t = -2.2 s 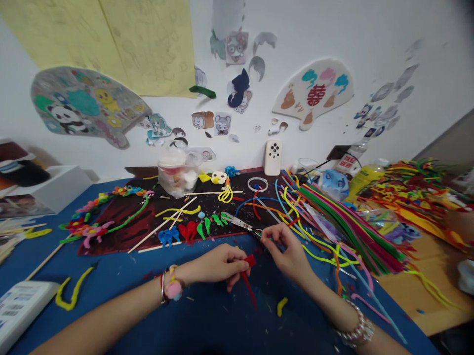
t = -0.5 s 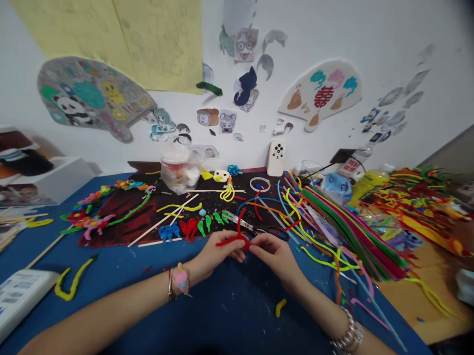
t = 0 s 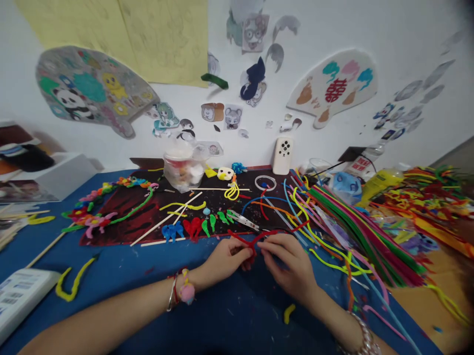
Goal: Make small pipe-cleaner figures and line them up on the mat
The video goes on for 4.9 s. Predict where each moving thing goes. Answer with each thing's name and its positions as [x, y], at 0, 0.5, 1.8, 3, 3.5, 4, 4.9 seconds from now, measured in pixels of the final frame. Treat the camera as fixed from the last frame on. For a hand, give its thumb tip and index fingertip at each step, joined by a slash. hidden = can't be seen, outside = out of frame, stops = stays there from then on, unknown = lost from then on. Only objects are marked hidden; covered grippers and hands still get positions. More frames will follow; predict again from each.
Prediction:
short red pipe cleaner: [252, 247] [251, 249] [259, 259] [258, 254] [258, 255] [255, 253] [259, 260]
left hand: [254, 250]/[254, 262] [253, 252]/[254, 263] [259, 252]/[264, 255] [258, 249]/[261, 265] [262, 256]/[263, 274] [262, 256]/[256, 270] [262, 254]/[266, 276]
right hand: [265, 252]/[259, 245] [260, 252]/[254, 250] [264, 247]/[261, 252] [261, 244]/[261, 246] [261, 249]/[260, 249] [260, 248]/[258, 249] [260, 246]/[265, 258]

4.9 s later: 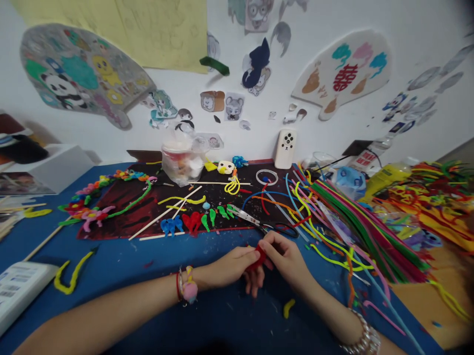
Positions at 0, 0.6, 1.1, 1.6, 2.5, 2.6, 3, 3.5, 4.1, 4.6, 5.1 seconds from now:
short red pipe cleaner: [260, 256] [256, 251] [252, 253] [257, 237] [244, 260] [246, 262] [246, 262] [246, 281] [245, 285] [251, 283] [246, 263]
left hand: [263, 250]/[267, 272] [257, 256]/[248, 268] [248, 256]/[239, 264] [260, 249]/[253, 248] [245, 265]/[242, 281] [245, 264]/[240, 280] [244, 264]/[241, 279] [245, 281]/[245, 294] [244, 288]/[244, 297] [244, 284]/[247, 293] [243, 262]/[244, 272]
right hand: [261, 242]/[265, 254] [258, 248]/[256, 248] [257, 257]/[255, 263] [261, 245]/[264, 261] [261, 266]/[253, 260] [261, 271]/[252, 265] [265, 274]/[250, 269] [262, 284]/[246, 285] [260, 283]/[246, 291] [249, 277]/[251, 279] [250, 265]/[251, 268]

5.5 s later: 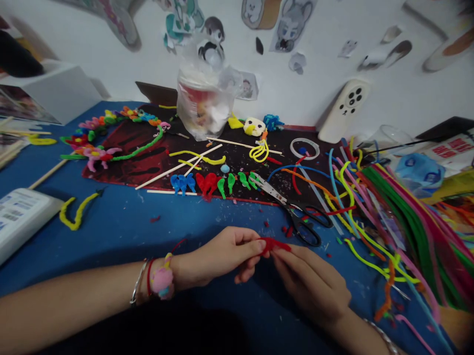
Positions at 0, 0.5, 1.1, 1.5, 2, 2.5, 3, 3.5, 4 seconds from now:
short red pipe cleaner: [270, 246] [263, 250] [261, 251] [264, 246] [265, 250] [263, 247] [263, 245] stops
left hand: [269, 242]/[263, 258] [264, 248]/[257, 260] [261, 254]/[261, 261] [263, 248]/[262, 259] [264, 253]/[260, 260] [264, 248]/[259, 255] [265, 249]/[273, 248] [267, 246]/[266, 243] [263, 249]/[268, 248]
right hand: [281, 256]/[275, 252] [282, 279]/[262, 263] [271, 252]/[267, 252] [273, 249]/[270, 247] [271, 252]/[265, 254] [267, 252]/[262, 251] [265, 258]/[263, 260] [269, 260]/[265, 249] [261, 257]/[260, 259]

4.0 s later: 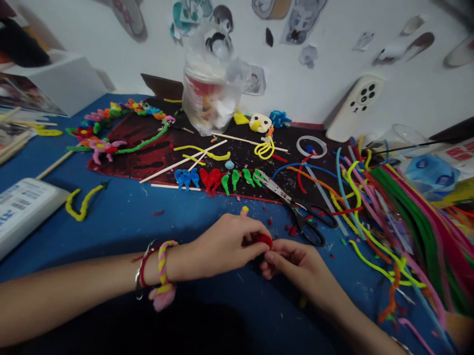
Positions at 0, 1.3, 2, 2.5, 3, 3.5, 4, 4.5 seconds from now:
short red pipe cleaner: [266, 241] [272, 265] [273, 271] [270, 273] [270, 267] [269, 258] [269, 252] [269, 257]
left hand: [267, 246]/[272, 246] [259, 264]/[252, 265] [264, 274]/[253, 264] [261, 279]/[249, 265] [263, 268]/[247, 263] [260, 252]/[251, 263] [268, 254]/[254, 262] [264, 257]/[252, 257]
right hand: [265, 254]/[263, 256] [268, 269]/[283, 294] [273, 271]/[283, 298] [268, 270]/[272, 294] [269, 263]/[274, 288] [265, 260]/[269, 286] [268, 260]/[267, 277] [267, 263]/[269, 283]

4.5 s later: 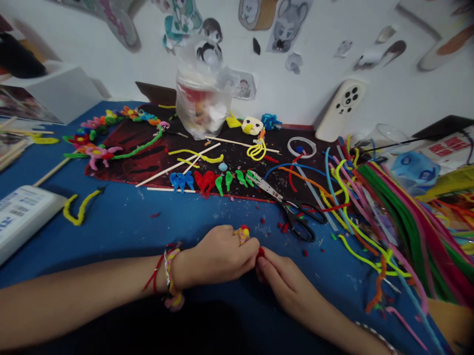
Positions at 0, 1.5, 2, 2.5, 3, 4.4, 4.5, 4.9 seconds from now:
short red pipe cleaner: [261, 252] [263, 244] [270, 261] [274, 255] [271, 257] [262, 249] [262, 247] [264, 238]
left hand: [256, 253]/[245, 254] [258, 245]/[254, 251] [273, 262]/[267, 276] [272, 258]/[266, 270] [269, 265]/[261, 273] [262, 242]/[259, 250] [261, 240]/[260, 248] [268, 249]/[266, 238]
right hand: [258, 258]/[260, 277] [265, 248]/[264, 257] [271, 263]/[268, 256] [276, 253]/[272, 251] [271, 253]/[266, 250] [263, 254]/[263, 268] [263, 253]/[258, 258] [270, 248]/[269, 252]

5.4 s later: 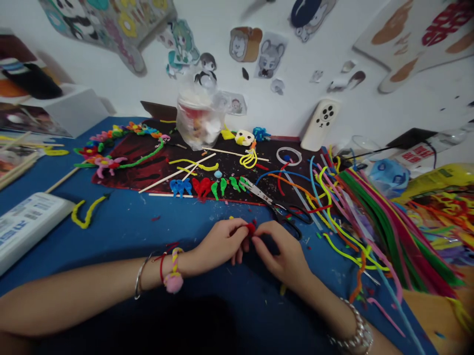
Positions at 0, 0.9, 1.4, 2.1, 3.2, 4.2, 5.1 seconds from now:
short red pipe cleaner: [251, 229] [253, 241] [254, 238] [253, 232] [252, 237] [252, 230] [239, 203]
left hand: [249, 229]/[250, 241] [250, 239]/[250, 251] [250, 236]/[250, 249] [249, 235]/[253, 245] [247, 243]/[246, 239] [253, 231]/[257, 235] [240, 206]/[239, 204]
right hand: [256, 240]/[254, 237] [255, 237]/[256, 241] [256, 237]/[257, 240] [258, 236]/[256, 234] [257, 240]/[251, 235] [267, 230]/[255, 217] [283, 228]/[286, 215]

